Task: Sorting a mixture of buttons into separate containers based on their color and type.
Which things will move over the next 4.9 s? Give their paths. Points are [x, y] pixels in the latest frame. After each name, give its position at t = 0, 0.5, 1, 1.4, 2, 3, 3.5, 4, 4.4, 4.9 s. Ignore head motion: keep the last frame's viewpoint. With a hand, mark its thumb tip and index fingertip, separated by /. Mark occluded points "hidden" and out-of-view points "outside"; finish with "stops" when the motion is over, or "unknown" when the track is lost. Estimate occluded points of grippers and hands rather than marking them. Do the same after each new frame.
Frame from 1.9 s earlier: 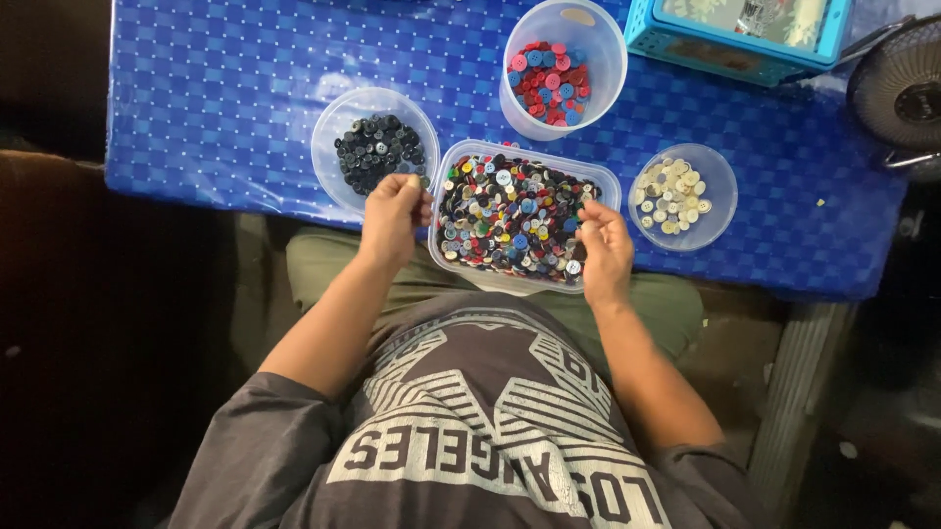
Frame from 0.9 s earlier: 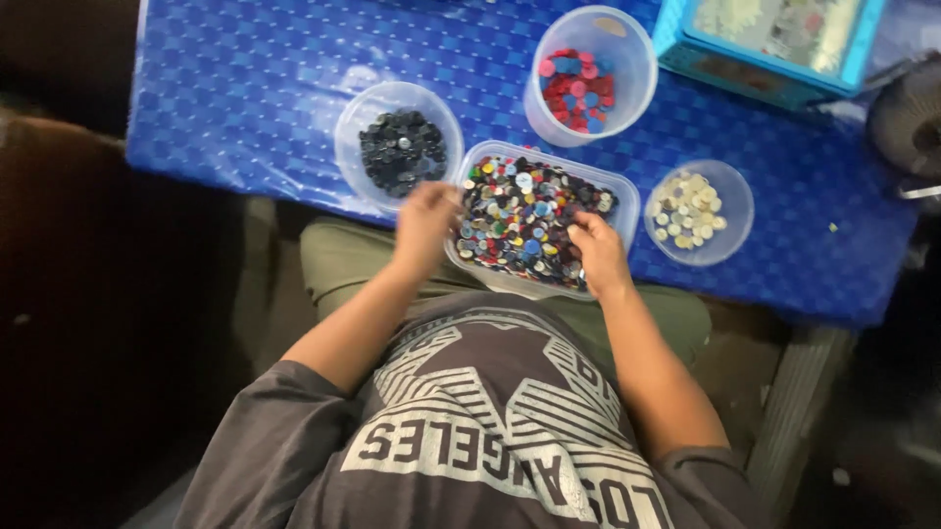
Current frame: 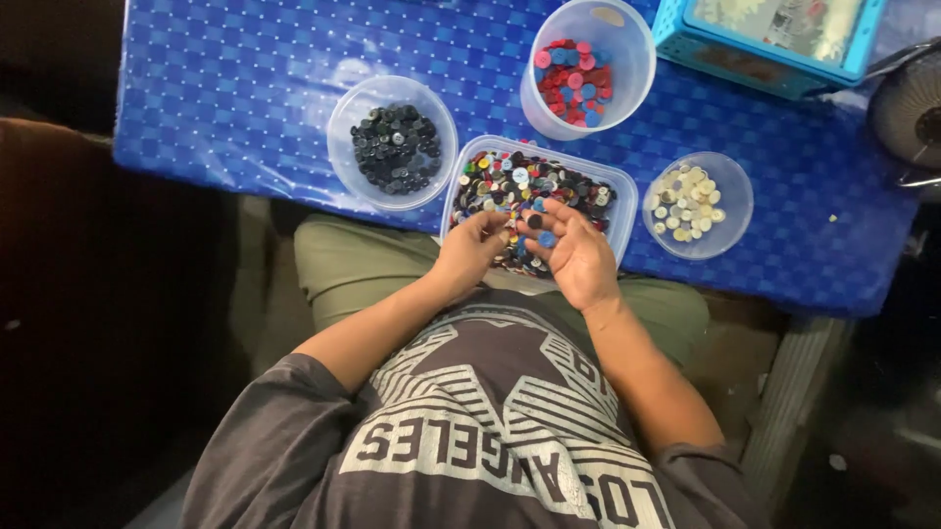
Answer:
left hand: [505, 237]/[506, 221] [518, 228]/[510, 223] [524, 236]/[517, 232] [490, 209]/[487, 204] [442, 199]/[442, 174] [516, 232]/[514, 206] [520, 223]/[523, 203] [523, 210]/[528, 214] [529, 211]/[541, 230] [497, 195]/[545, 216]
right hand: [574, 219]/[547, 203] [587, 219]/[542, 208] [569, 228]/[542, 212] [566, 232]/[546, 222] [618, 133]/[636, 83] [575, 226]/[567, 207] [578, 223]/[557, 206] [574, 219]/[557, 203] [559, 223]/[566, 212] [557, 225]/[554, 217]

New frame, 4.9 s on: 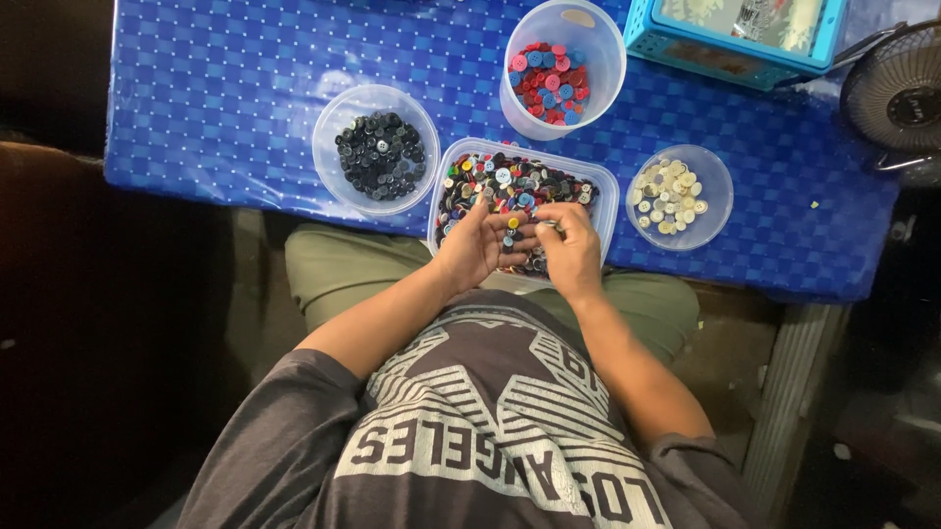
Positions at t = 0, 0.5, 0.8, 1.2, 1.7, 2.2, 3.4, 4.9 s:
left hand: [481, 195]/[529, 215] [481, 199]/[528, 215] [475, 198]/[519, 213] [465, 197]/[512, 215] [467, 200]/[506, 221] [469, 201]/[507, 219] [521, 235]/[523, 211] [509, 242]/[507, 241]
right hand: [540, 223]/[537, 214] [515, 233]/[521, 235] [537, 228]/[540, 228] [507, 201]/[510, 199] [429, 163]/[426, 159] [412, 156]/[407, 139] [532, 232]/[531, 239] [545, 245]/[543, 234]

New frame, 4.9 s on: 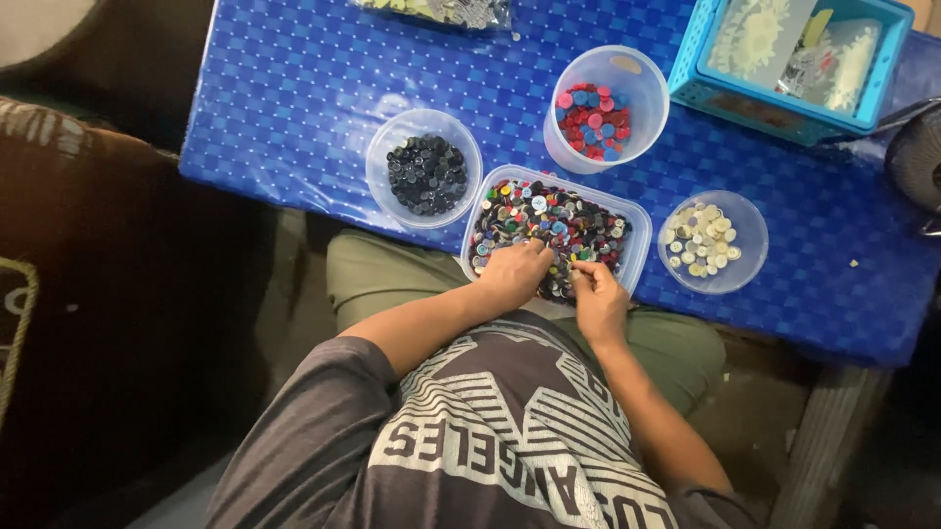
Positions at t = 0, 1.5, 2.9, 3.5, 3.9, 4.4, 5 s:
blue button: hidden hidden hidden [544, 241] [544, 227] [562, 216] hidden
left hand: [541, 268]/[539, 267] [521, 246]/[514, 221] [523, 254]/[524, 232] [542, 252]/[538, 248] [538, 236]/[539, 235] [555, 223]/[548, 223] [543, 212]/[544, 204]
right hand: [575, 274]/[574, 264] [574, 274]/[582, 259] [576, 241]/[578, 238] [575, 254]/[579, 253] [583, 259]/[584, 255] stops

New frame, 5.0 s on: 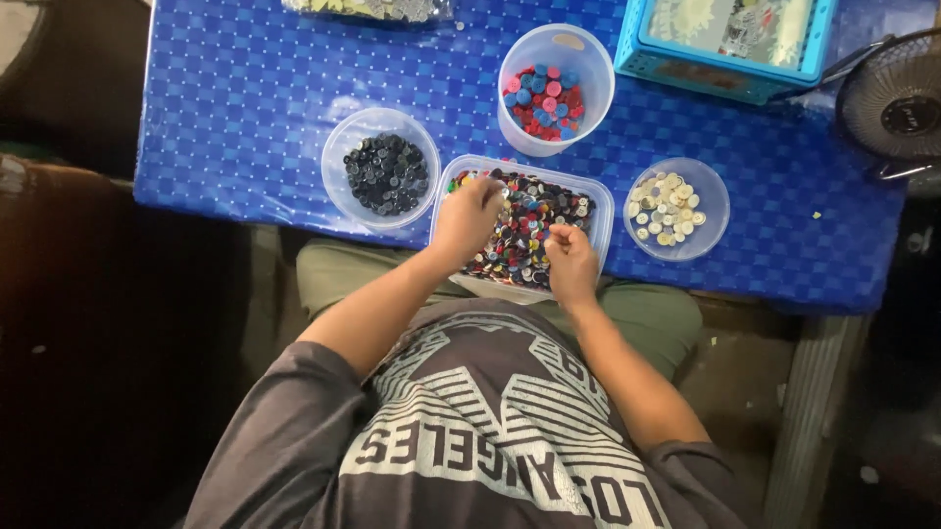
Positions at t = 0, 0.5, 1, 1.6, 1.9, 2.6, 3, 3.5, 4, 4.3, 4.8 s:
red button: hidden hidden hidden [547, 236] [553, 229] [568, 132] hidden hidden hidden hidden hidden
left hand: [502, 198]/[503, 191] [495, 256]/[493, 235] [492, 257]/[488, 241] [491, 254]/[492, 238] [492, 254]/[492, 238] [494, 257]/[491, 242] [495, 257]/[491, 241] [497, 255]/[493, 239] [493, 256]/[491, 234] [494, 255]/[492, 233] [510, 242]/[508, 226]
right hand: [551, 243]/[553, 230] [534, 248]/[539, 240] [553, 241]/[547, 240] [550, 243]/[543, 237] [558, 235]/[552, 228] [575, 142]/[570, 128] [584, 178]/[574, 162] [585, 218]/[567, 208] [551, 233]/[556, 216] [557, 235]/[551, 224] [550, 236]/[543, 223]

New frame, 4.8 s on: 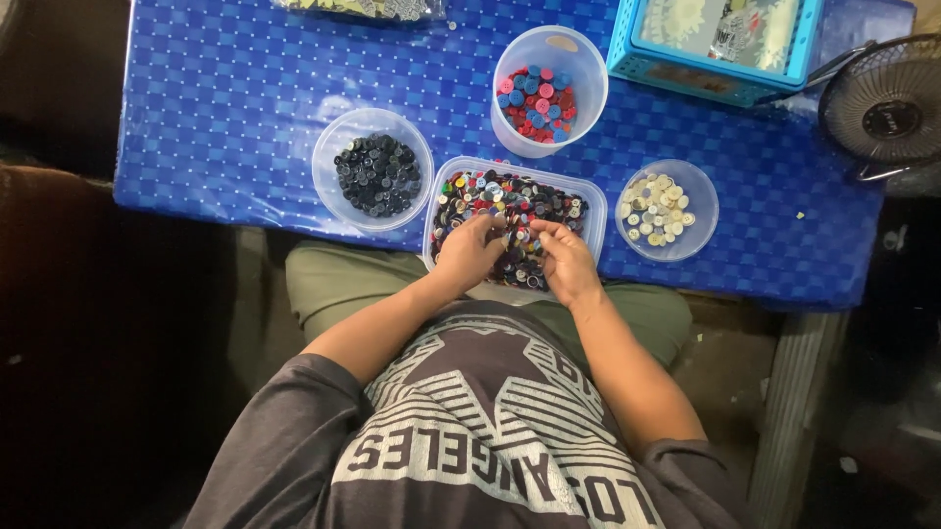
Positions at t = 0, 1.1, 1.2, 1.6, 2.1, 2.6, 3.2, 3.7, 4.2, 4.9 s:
left hand: [503, 242]/[501, 225] [509, 249]/[506, 244] [511, 239]/[505, 240] [460, 208]/[460, 201] [388, 187]/[383, 179] [467, 236]/[476, 223] [440, 207]/[440, 201] [485, 246]/[476, 235] [496, 262]/[499, 249] [493, 232]/[492, 229]
right hand: [543, 236]/[536, 222] [546, 242]/[548, 221] [546, 244]/[548, 223] [549, 247]/[543, 230] [551, 242]/[546, 235] [537, 249]/[534, 238] [539, 244]/[537, 234] [561, 243]/[558, 232] [541, 256]/[539, 249] [537, 258]/[537, 251]

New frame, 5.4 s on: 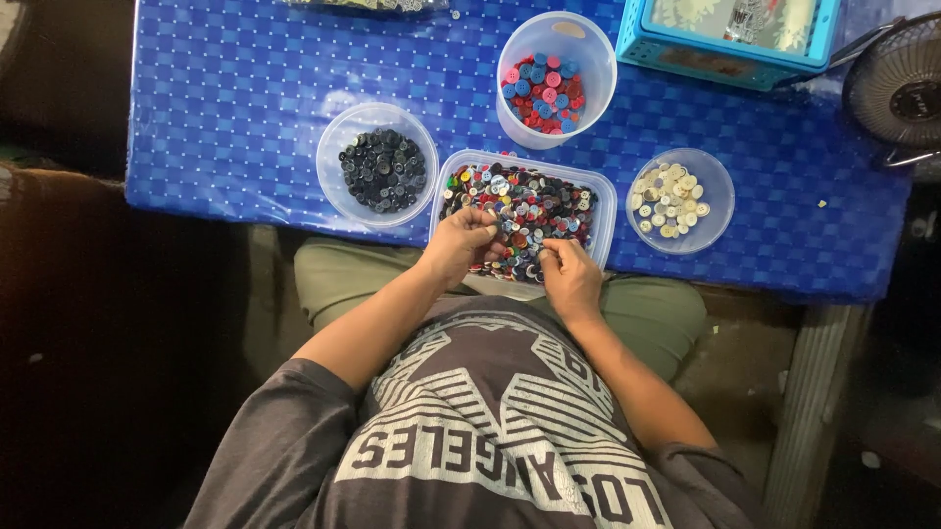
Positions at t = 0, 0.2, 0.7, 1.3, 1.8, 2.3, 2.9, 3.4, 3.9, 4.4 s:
bunch of black buttons: hidden hidden hidden hidden [487, 232] [452, 207] hidden hidden hidden hidden
left hand: [495, 228]/[493, 222] [495, 225]/[490, 223] [491, 230]/[497, 221] [496, 225]/[493, 222] [468, 206]/[506, 207] [392, 175]/[464, 178] [514, 243]/[512, 234] [511, 228]/[515, 225] [407, 181]/[411, 176] [497, 231]/[486, 207]

